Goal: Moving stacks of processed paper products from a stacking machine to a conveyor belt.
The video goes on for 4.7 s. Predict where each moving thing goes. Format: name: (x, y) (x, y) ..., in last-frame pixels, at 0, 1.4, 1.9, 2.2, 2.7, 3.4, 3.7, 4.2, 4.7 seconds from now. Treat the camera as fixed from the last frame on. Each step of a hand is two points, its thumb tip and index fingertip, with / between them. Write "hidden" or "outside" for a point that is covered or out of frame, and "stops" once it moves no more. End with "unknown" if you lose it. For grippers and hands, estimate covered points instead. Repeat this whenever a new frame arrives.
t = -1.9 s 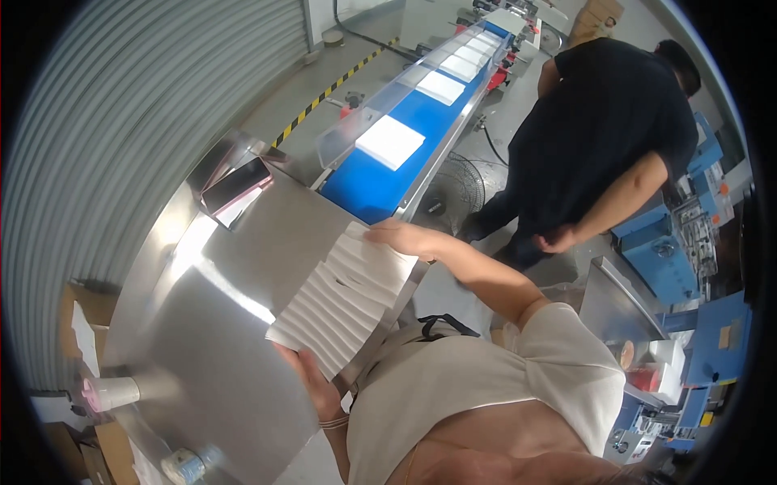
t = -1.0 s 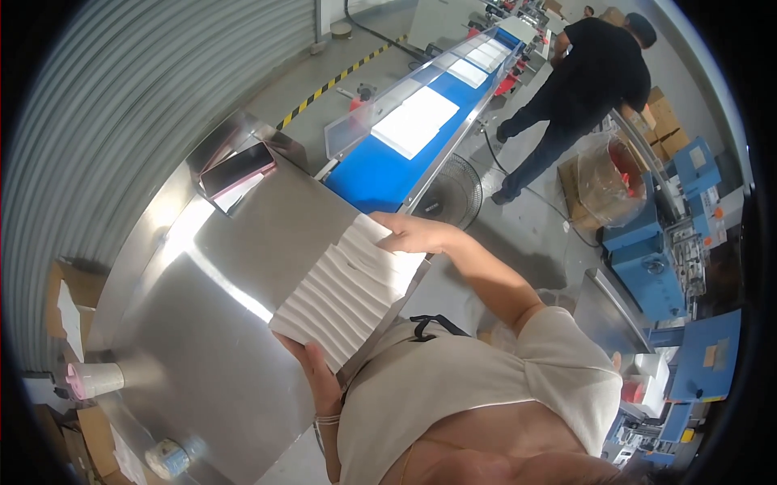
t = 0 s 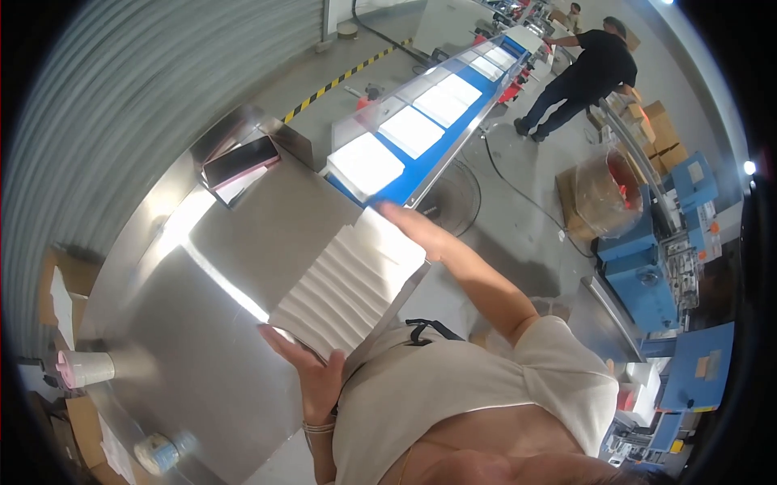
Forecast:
row of folded white napkin stacks: (347, 286) (336, 277) (333, 279) (335, 277) (331, 282) (304, 323) (332, 291) (352, 262) (354, 265)
white napkin stack: hidden (364, 250) (443, 86) (443, 86) (443, 86) (443, 86) (443, 86) (443, 86) hidden
white napkin stack: hidden hidden hidden (367, 249) (412, 125) stops
white napkin stack: hidden hidden hidden hidden (355, 258) (371, 162) stops
left hand: (337, 346)/(268, 325) (382, 305)/(363, 248) (388, 302)/(348, 243) (386, 303)/(357, 252) (384, 306)/(340, 249) (289, 352)/(228, 327) (288, 306)/(299, 279) (345, 262)/(315, 264) (343, 270)/(316, 264)
right hand: (385, 210)/(371, 213) (365, 241)/(357, 224) (358, 245)/(356, 253) (365, 243)/(351, 223) (348, 261)/(349, 256) (398, 198)/(379, 203) (346, 278)/(336, 242) (357, 246)/(350, 235) (397, 197)/(382, 198)

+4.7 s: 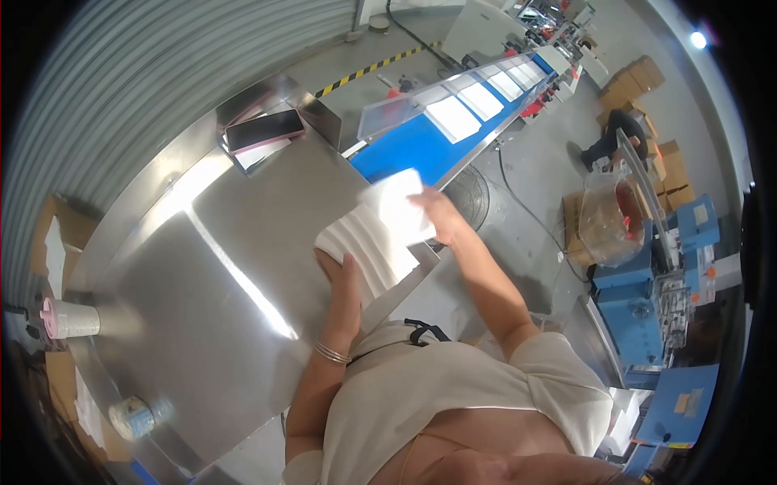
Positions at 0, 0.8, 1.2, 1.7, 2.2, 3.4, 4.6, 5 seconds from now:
row of folded white napkin stacks: (364, 252) (371, 249) (380, 242) (378, 248) (385, 245) (388, 232) hidden hidden
white napkin stack: (398, 209) (439, 132) (439, 132) (439, 132) (439, 132) hidden hidden hidden
white napkin stack: hidden (399, 209) (452, 129) (452, 129) (452, 129) (452, 129) hidden hidden
white napkin stack: hidden hidden hidden (403, 181) (416, 153) (416, 153) hidden hidden
left hand: (351, 255)/(322, 245) (378, 259)/(333, 244) (378, 250)/(339, 237) (374, 252)/(340, 239) (377, 249)/(348, 236) (342, 280)/(333, 260) (546, 396)/(569, 377) (556, 391)/(578, 376)
right hand: (413, 193)/(397, 191) (412, 197)/(396, 195) (381, 235)/(376, 226) (427, 187)/(409, 188) (385, 230)/(379, 231) (395, 221)/(391, 207) (584, 380)/(585, 380) (588, 363)/(588, 373)

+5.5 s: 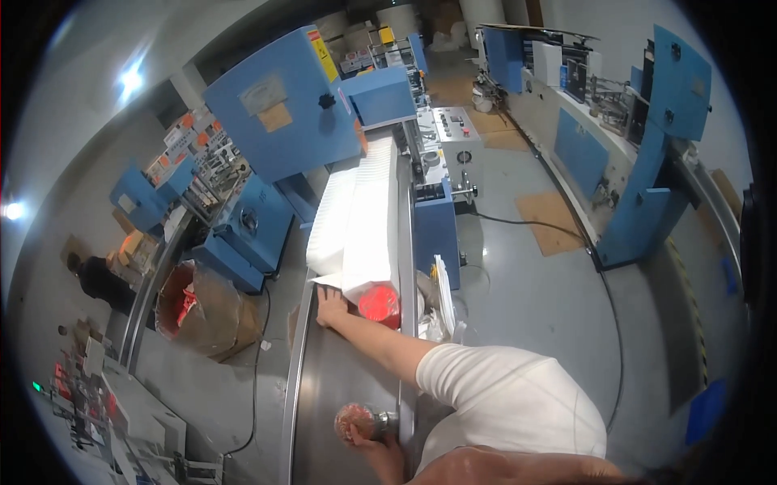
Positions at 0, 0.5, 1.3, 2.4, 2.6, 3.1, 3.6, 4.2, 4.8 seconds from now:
jar with patterned orange lid: (361, 423) (330, 358) hidden (323, 278) stops
left hand: (389, 428)/(351, 423) (342, 370)/(314, 361) (316, 359)/(311, 357) (305, 375)/(302, 373) (303, 377)/(300, 377) (305, 379)/(300, 381) (305, 380)/(300, 380) (308, 373)/(303, 374) (311, 366)/(304, 368)
right hand: (316, 313)/(320, 284) (319, 308)/(312, 302) (320, 310)/(304, 292) (347, 348)/(326, 324) unknown

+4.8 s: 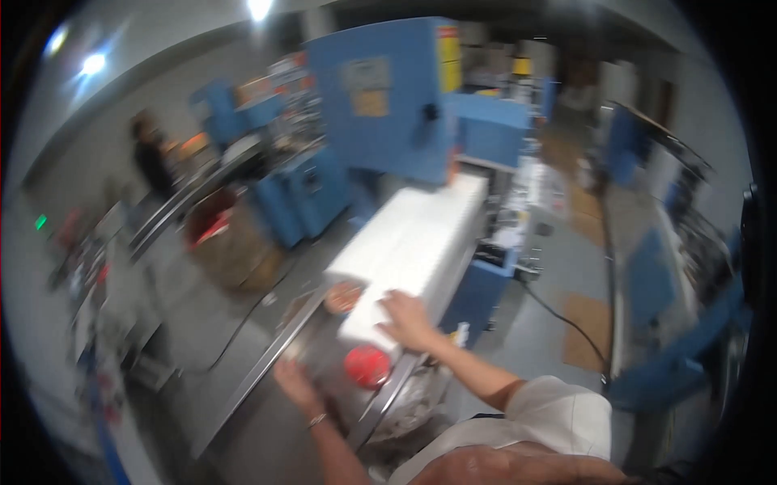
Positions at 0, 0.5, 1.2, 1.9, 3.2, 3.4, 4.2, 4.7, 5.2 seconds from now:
left hand: (290, 362)/(283, 358) (313, 356)/(303, 348) outside unknown
right hand: (381, 325)/(382, 301) (388, 321)/(388, 297) (387, 321)/(386, 298) (400, 312)/(396, 293) (420, 255)/(426, 233) (425, 256)/(430, 235) (451, 265)/(465, 245) (488, 462)/(501, 454) (533, 447)/(542, 437)

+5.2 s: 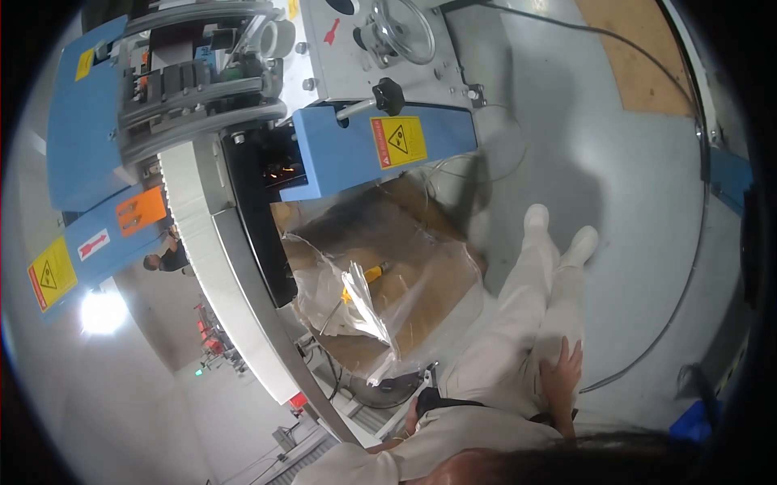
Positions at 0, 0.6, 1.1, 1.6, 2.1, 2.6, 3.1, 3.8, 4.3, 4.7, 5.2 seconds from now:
left hand: (408, 407)/(408, 404) (437, 400)/(444, 398) (469, 382)/(472, 372) (308, 403)/(292, 393) (268, 327)/(245, 308) (247, 275)/(221, 264) unknown
right hand: (544, 364)/(567, 339) (546, 347)/(563, 317) (549, 289)/(556, 258) (230, 296)/(209, 273) (243, 288)/(220, 249) (202, 235)/(204, 232) (210, 231)/(211, 229) (223, 233)/(223, 227) (208, 237)/(206, 231) (204, 229)/(204, 226) (216, 238)/(213, 229)

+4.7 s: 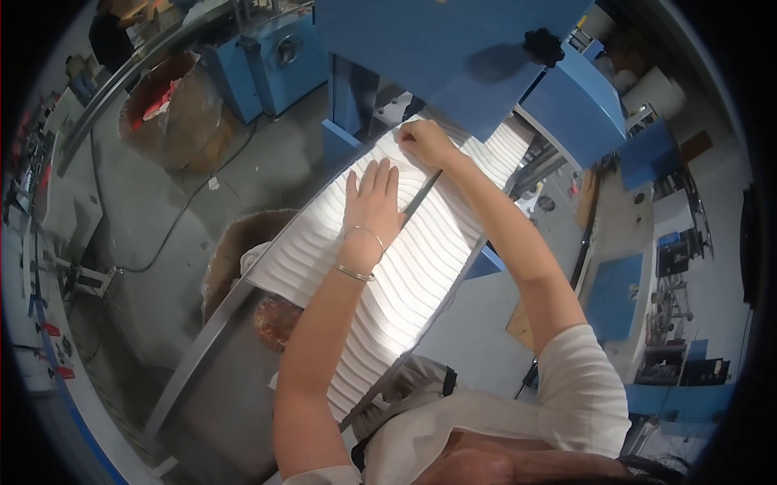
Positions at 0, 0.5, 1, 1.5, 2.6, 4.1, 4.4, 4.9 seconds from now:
loose white napkin: hidden (404, 152) (394, 156) (519, 299) hidden hidden hidden hidden
right hand: (403, 145)/(404, 142) (397, 165)/(412, 162) (394, 170)/(399, 163) (541, 299)/(516, 250) (493, 254)/(494, 253) (462, 228)/(467, 216) (461, 223)/(458, 209) (457, 227)/(451, 207)

